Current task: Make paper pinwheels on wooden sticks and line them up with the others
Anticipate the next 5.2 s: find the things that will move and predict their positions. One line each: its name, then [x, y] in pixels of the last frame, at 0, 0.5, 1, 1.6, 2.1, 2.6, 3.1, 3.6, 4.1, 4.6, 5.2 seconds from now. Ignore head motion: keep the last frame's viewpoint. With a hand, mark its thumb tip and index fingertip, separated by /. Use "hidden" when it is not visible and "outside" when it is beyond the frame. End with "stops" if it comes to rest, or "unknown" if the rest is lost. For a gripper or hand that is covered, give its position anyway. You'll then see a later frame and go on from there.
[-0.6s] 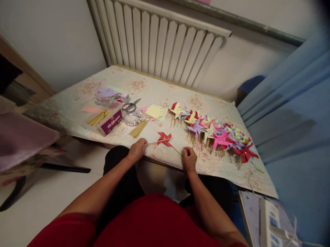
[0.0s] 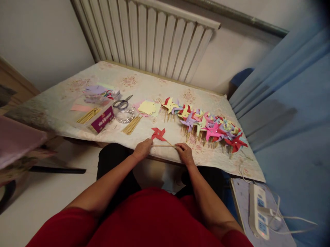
single wooden stick: [164, 146] [173, 142] [173, 142] [173, 143] [171, 143] [171, 142] [170, 142] [170, 142] [171, 142] [171, 142] [176, 145]
left hand: [152, 145]/[152, 146] [156, 140]/[155, 133] [157, 138]/[156, 127] [159, 138]/[159, 129] [159, 138]/[159, 129] [159, 138]/[159, 129] [160, 137]/[158, 129] [160, 137]/[158, 129] [160, 136]/[158, 130] [159, 136]/[158, 129] [156, 138]/[155, 132]
right hand: [176, 146]/[175, 147] [184, 146]/[183, 147] [185, 147]/[183, 148] [185, 148]/[183, 149] [183, 147]/[181, 148] [181, 146]/[179, 147] [180, 146]/[178, 147] [180, 146]/[178, 148] [180, 146]/[178, 148] [180, 146]/[178, 148] [188, 151]/[187, 151]

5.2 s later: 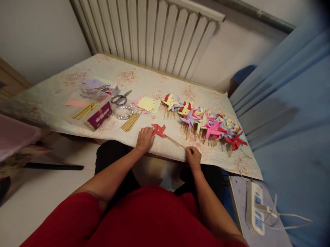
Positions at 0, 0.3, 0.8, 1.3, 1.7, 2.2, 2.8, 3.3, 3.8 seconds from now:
left hand: [155, 135]/[155, 129] [171, 145]/[176, 142] [170, 149]/[168, 147] [154, 143]/[156, 145] [149, 141]/[153, 140] [151, 138]/[155, 138] [153, 138]/[156, 137] stops
right hand: [188, 149]/[187, 149] [191, 148]/[190, 148] [191, 148]/[190, 148] [190, 147]/[189, 148] [190, 148]/[189, 148] [189, 148]/[187, 149] [187, 147]/[185, 148] [184, 145]/[182, 146] [182, 144]/[180, 145]

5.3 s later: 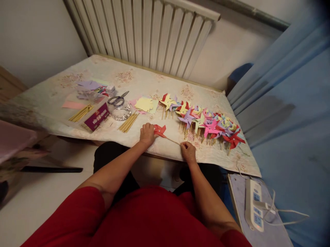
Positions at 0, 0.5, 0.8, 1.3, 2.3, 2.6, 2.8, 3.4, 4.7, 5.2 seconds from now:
left hand: [158, 134]/[154, 129] [146, 139]/[146, 140] [142, 134]/[143, 135] [142, 131]/[144, 133] [144, 129]/[146, 130] [144, 130]/[146, 128] [153, 136]/[151, 130] [160, 140]/[154, 133] stops

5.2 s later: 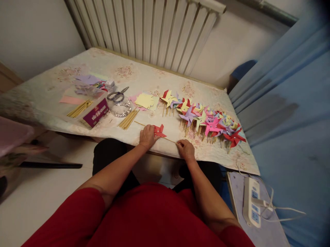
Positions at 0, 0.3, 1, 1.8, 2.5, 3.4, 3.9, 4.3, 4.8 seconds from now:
red paper pinwheel on a stick: [159, 132] [159, 131] [159, 131] [159, 131] [156, 130] [158, 125] [157, 121] [156, 118] [156, 118]
single wooden stick: [170, 140] [169, 140] [170, 140] [170, 140] [175, 139] [179, 135] stops
left hand: [160, 136]/[155, 129] [159, 135]/[156, 125] [160, 134]/[159, 125] [159, 133]/[158, 124] [147, 129]/[147, 124] [141, 128]/[142, 129] unknown
right hand: [178, 143]/[177, 144] [178, 143]/[176, 143] [178, 142]/[176, 143] [178, 142]/[176, 144] [186, 145]/[184, 147] stops

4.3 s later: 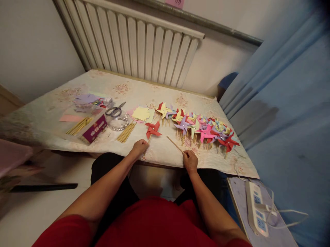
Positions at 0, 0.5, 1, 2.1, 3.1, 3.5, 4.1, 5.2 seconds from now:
red paper pinwheel on a stick: [153, 130] [153, 130] [155, 127] [156, 118] [157, 118] [159, 119] [156, 119] [166, 110]
single wooden stick: [175, 145] [175, 145] [172, 144] [157, 142] [140, 135] stops
left hand: [149, 146]/[147, 146] [149, 146]/[147, 146] [152, 142]/[151, 142] [155, 133]/[153, 133] [157, 133]/[155, 133] stops
right hand: [185, 152]/[183, 153] [185, 153]/[183, 153] [182, 152]/[181, 153] [165, 146]/[164, 147] [156, 140]/[155, 143] [157, 140]/[156, 143] [158, 140]/[157, 142] [165, 129]/[164, 130]

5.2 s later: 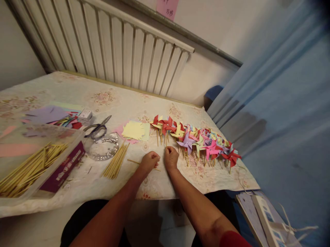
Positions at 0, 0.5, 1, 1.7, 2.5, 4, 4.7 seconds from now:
right hand: [168, 149]/[165, 149] [167, 148]/[164, 148] [169, 148]/[166, 148] [171, 148]/[168, 148] [174, 148]/[171, 147] [175, 153]/[174, 149] [167, 158]/[164, 158]

